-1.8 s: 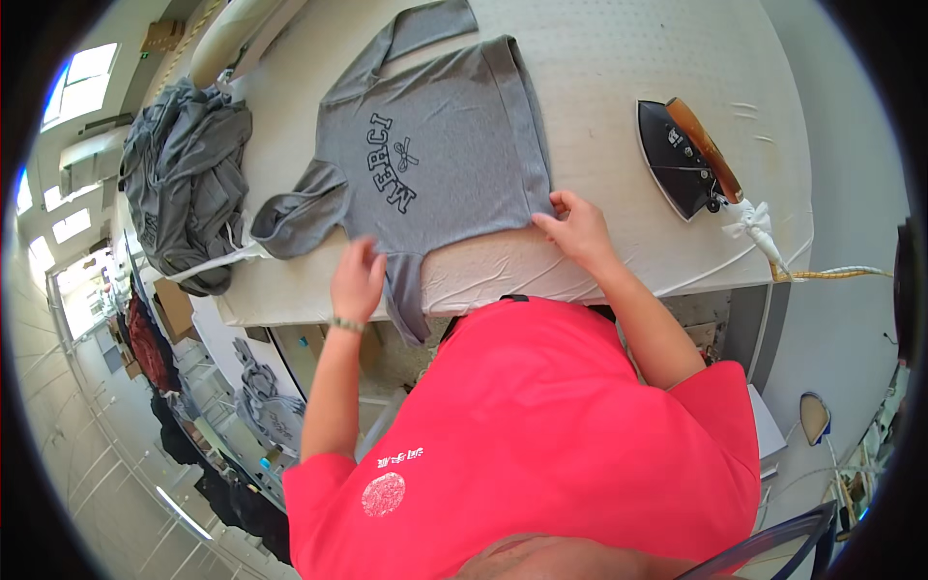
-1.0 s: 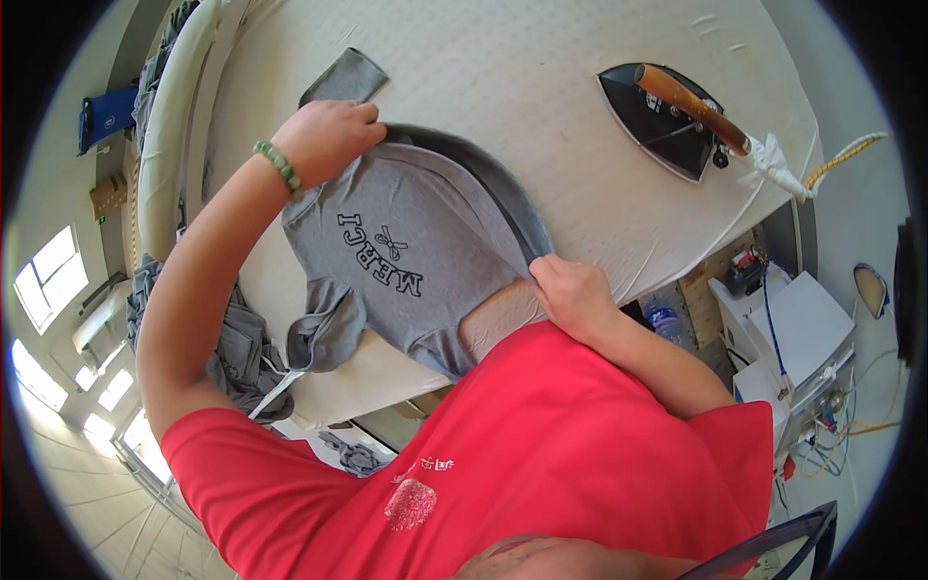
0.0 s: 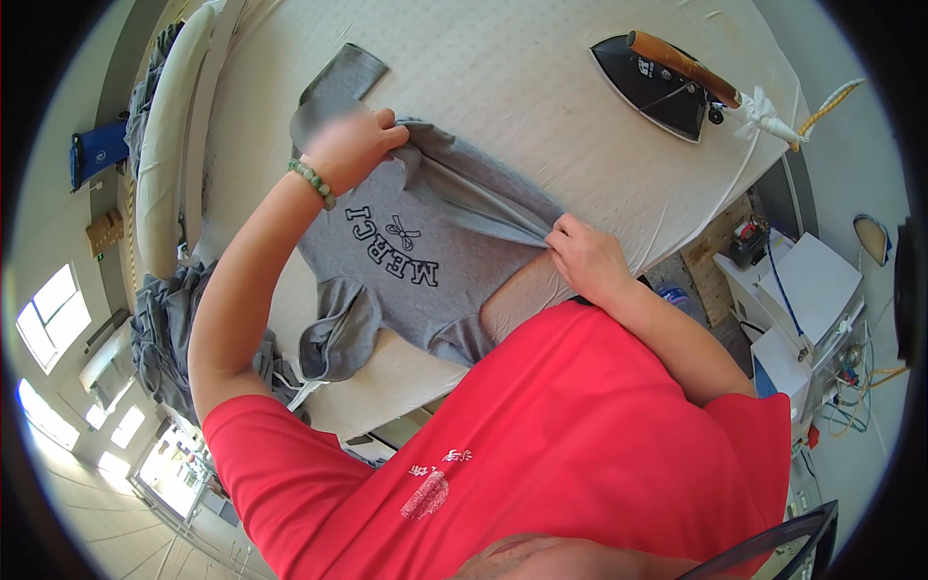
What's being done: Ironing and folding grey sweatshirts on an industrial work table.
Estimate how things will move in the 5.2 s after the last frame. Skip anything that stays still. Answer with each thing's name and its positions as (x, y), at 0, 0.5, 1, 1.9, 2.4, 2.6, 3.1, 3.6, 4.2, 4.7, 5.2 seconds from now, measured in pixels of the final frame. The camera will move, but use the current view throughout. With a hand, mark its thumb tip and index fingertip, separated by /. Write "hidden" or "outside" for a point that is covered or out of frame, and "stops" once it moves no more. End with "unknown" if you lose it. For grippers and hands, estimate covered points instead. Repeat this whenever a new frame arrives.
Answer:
grey MERCI hooded sweatshirt: (409, 228) (410, 229) (409, 238) (397, 240) (396, 237) (395, 241) (400, 239) (415, 234) (440, 213) (417, 231) (419, 231)
left hand: (385, 148)/(387, 145) (327, 136)/(326, 133) (288, 164)/(296, 152) (305, 152)/(303, 138) (356, 146)/(338, 139) (336, 121)/(335, 115) (338, 112)/(333, 110) (412, 59)/(393, 55) (434, 66)/(415, 60) (339, 162)/(329, 169) (400, 143)/(395, 118)
right hand: (554, 249)/(557, 245) (562, 253)/(570, 249) (565, 261)/(574, 254) (576, 254)/(587, 241) (579, 244)/(585, 244) (575, 245)/(582, 243) (575, 237)/(583, 239) (581, 264)/(596, 268) (531, 160)/(519, 136) (437, 129)/(424, 76) (443, 120)/(427, 77)

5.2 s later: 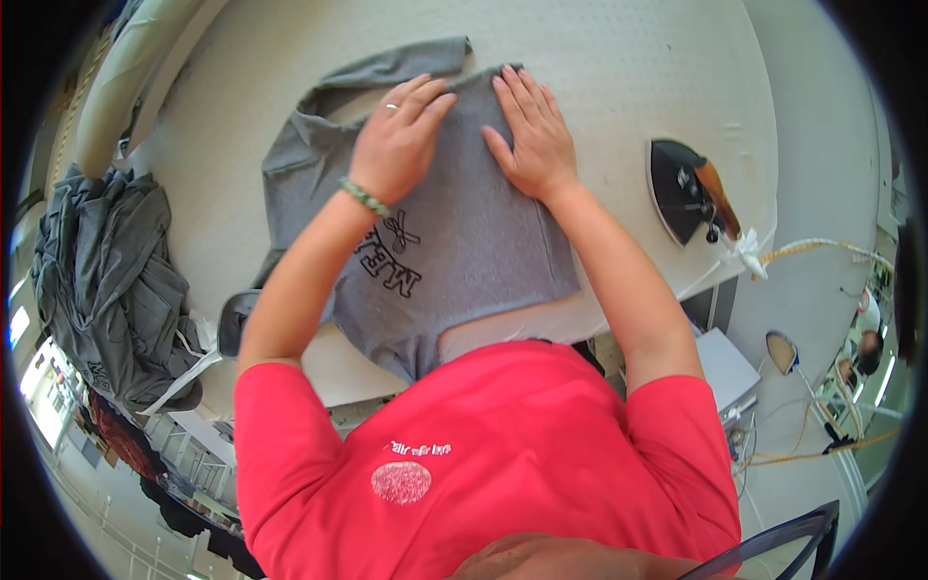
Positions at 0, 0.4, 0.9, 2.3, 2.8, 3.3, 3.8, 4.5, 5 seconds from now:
grey MERCI hooded sweatshirt: (413, 232) (408, 227) (385, 227) (401, 224) (399, 217) (403, 229) (406, 214) (405, 243) (413, 241)
left hand: (435, 131)/(446, 104) (518, 285)/(527, 261) (502, 119)/(503, 84) (548, 174)/(526, 131) (567, 256)/(557, 216) (553, 306)/(562, 282) (398, 366)/(384, 371) (375, 337)/(378, 339) (377, 338)/(378, 342)
right hand: (487, 130)/(499, 82) (503, 116)/(505, 81) (503, 87)/(510, 80) (556, 273)/(555, 230) (468, 93)/(485, 40) (480, 212)/(479, 163) (502, 280)/(484, 244) (281, 275)/(267, 280) (335, 294)/(334, 293)

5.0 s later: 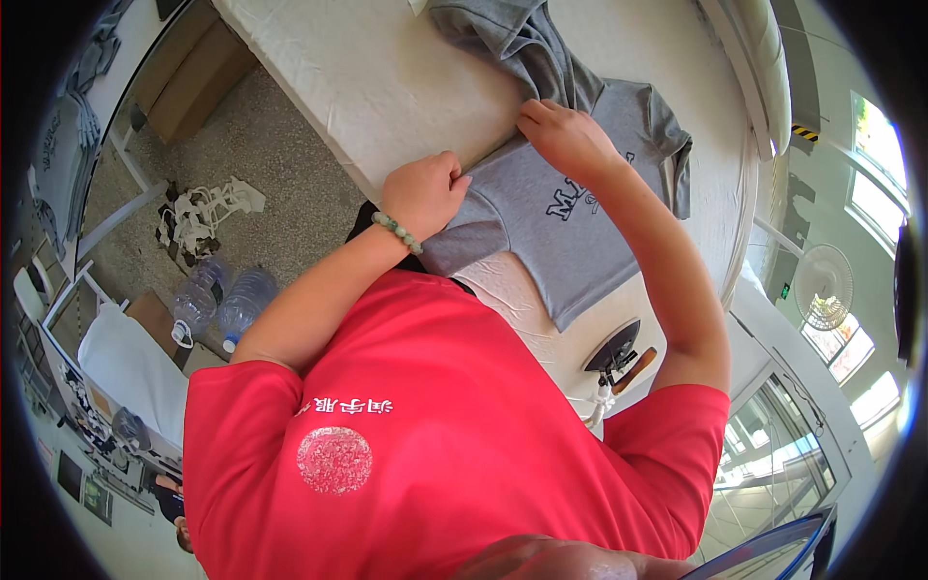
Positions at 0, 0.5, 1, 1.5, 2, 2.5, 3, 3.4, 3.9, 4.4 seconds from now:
grey MERCI hooded sweatshirt: (587, 206) (571, 209) (593, 200) (583, 194) (582, 193) (585, 188) (586, 197) (584, 199) (580, 196) (573, 193)
left hand: (467, 179)/(452, 178) (457, 181)/(450, 165) (466, 157)/(501, 131) (472, 192)/(473, 182) (460, 195)/(460, 186) (468, 192)/(463, 183) (594, 77)/(598, 67) (591, 88)/(581, 79) (582, 74)/(585, 67) (599, 69)/(620, 79)
right hand: (535, 135)/(529, 130) (506, 116)/(508, 110) (506, 271)/(509, 248) (500, 241)/(504, 240) (501, 250)/(503, 247) (496, 243)/(504, 238) (661, 177)/(673, 166) (734, 123)/(738, 115) (636, 93)/(634, 91) (615, 129)/(627, 104)

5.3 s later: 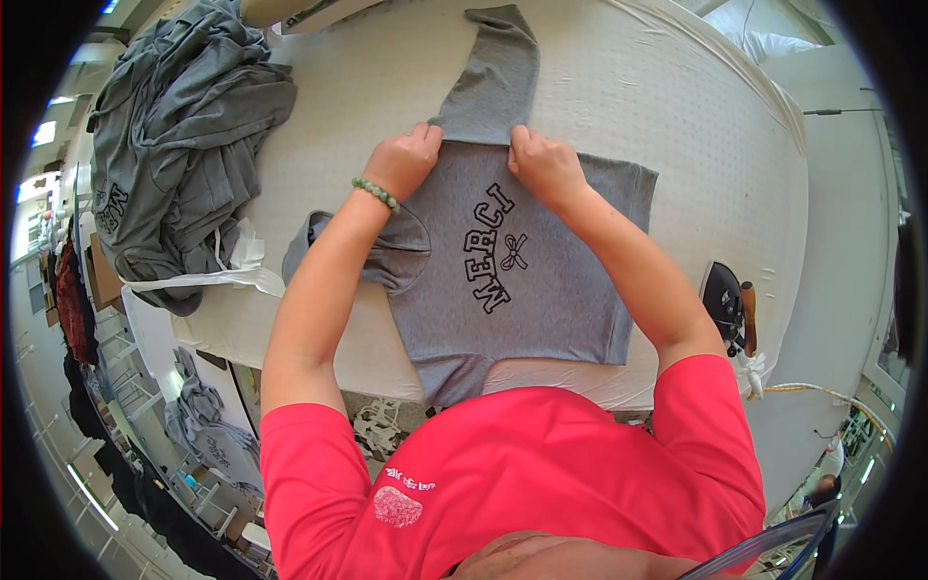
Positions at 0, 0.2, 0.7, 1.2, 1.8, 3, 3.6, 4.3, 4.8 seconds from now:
grey MERCI hooded sweatshirt: (513, 251) (514, 251) (514, 250) (513, 252) (509, 252) (510, 251) (506, 253) (484, 260) (453, 244)
black steam iron with wooden handle: (728, 307) (728, 307) (728, 307) (728, 307) (728, 307) (720, 306) (560, 214) (383, 200) (466, 189)
left hand: (428, 141)/(426, 141) (434, 144)/(433, 145) (446, 147)/(444, 148) (444, 171)/(453, 148) (407, 175)/(413, 144) (383, 198)/(419, 131) (388, 196)/(421, 136) (389, 116)/(382, 107) (461, 104)/(450, 100)
right hand: (516, 144)/(523, 146) (511, 147)/(519, 151) (510, 144)/(518, 147) (505, 159)/(505, 157) (460, 173)/(452, 142) (733, 298)/(764, 285) (587, 195)/(606, 204) (413, 197)/(448, 171) (490, 203)/(523, 187)

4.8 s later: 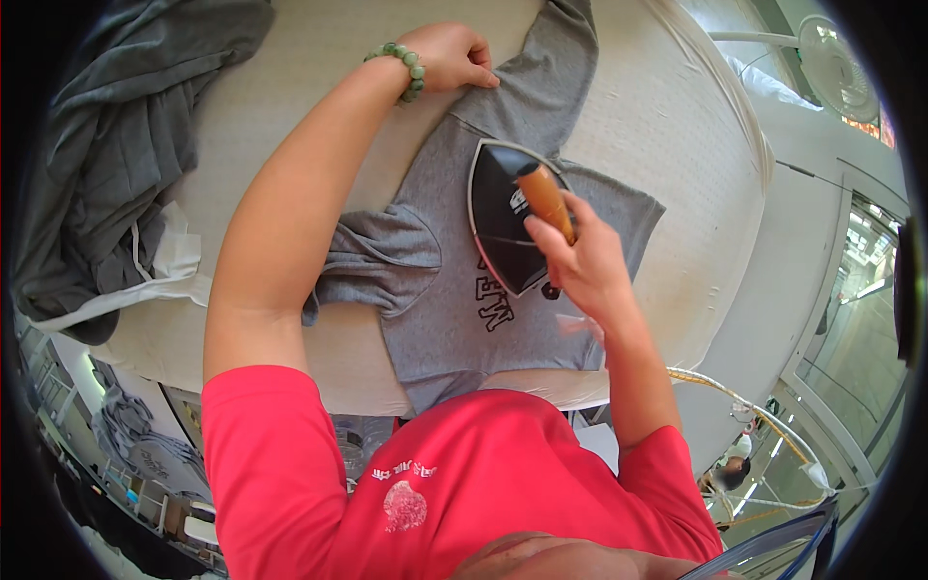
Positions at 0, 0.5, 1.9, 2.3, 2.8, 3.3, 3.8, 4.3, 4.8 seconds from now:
grey MERCI hooded sweatshirt: (471, 261) (510, 279) (552, 327) (526, 270) (524, 279) stops
black steam iron with wooden handle: (519, 212) (502, 183) (415, 366) (531, 363) (629, 347) (629, 340) (647, 316) stops
left hand: (492, 84)/(474, 73) (490, 79)/(473, 70) (414, 396)/(411, 393) (401, 393)/(395, 391) (455, 380)/(446, 369) (560, 368)/(580, 348) (583, 328)/(598, 304) stops
right hand: (526, 223)/(549, 201) (499, 179)/(527, 178) (412, 358)/(412, 330) (544, 364)/(550, 338) (641, 355)/(650, 331) (642, 341)/(654, 320) (619, 341)/(628, 333) (598, 316)/(597, 302) (583, 322)/(583, 304)

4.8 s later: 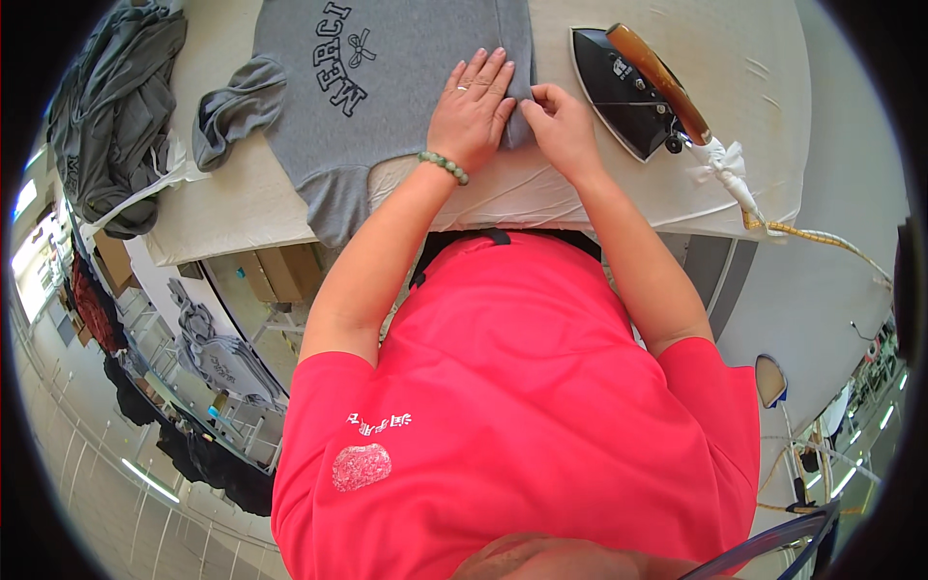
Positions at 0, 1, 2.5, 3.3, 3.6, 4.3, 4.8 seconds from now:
grey MERCI hooded sweatshirt: (377, 65) (376, 63) (376, 69) (411, 74) (411, 74) (372, 48) (362, 24)
black steam iron with wooden handle: (635, 90) (623, 88) outside (653, 32) (643, 31) (612, 20) (610, 20)
left hand: (512, 101)/(510, 65) (522, 188)/(532, 143) outside outside outside outside outside
right hand: (520, 106)/(528, 92) (644, 90)/(661, 60) outside (657, 4)/(673, 15) (656, 4)/(671, 21) (639, 2)/(655, 11) outside/(644, 3)

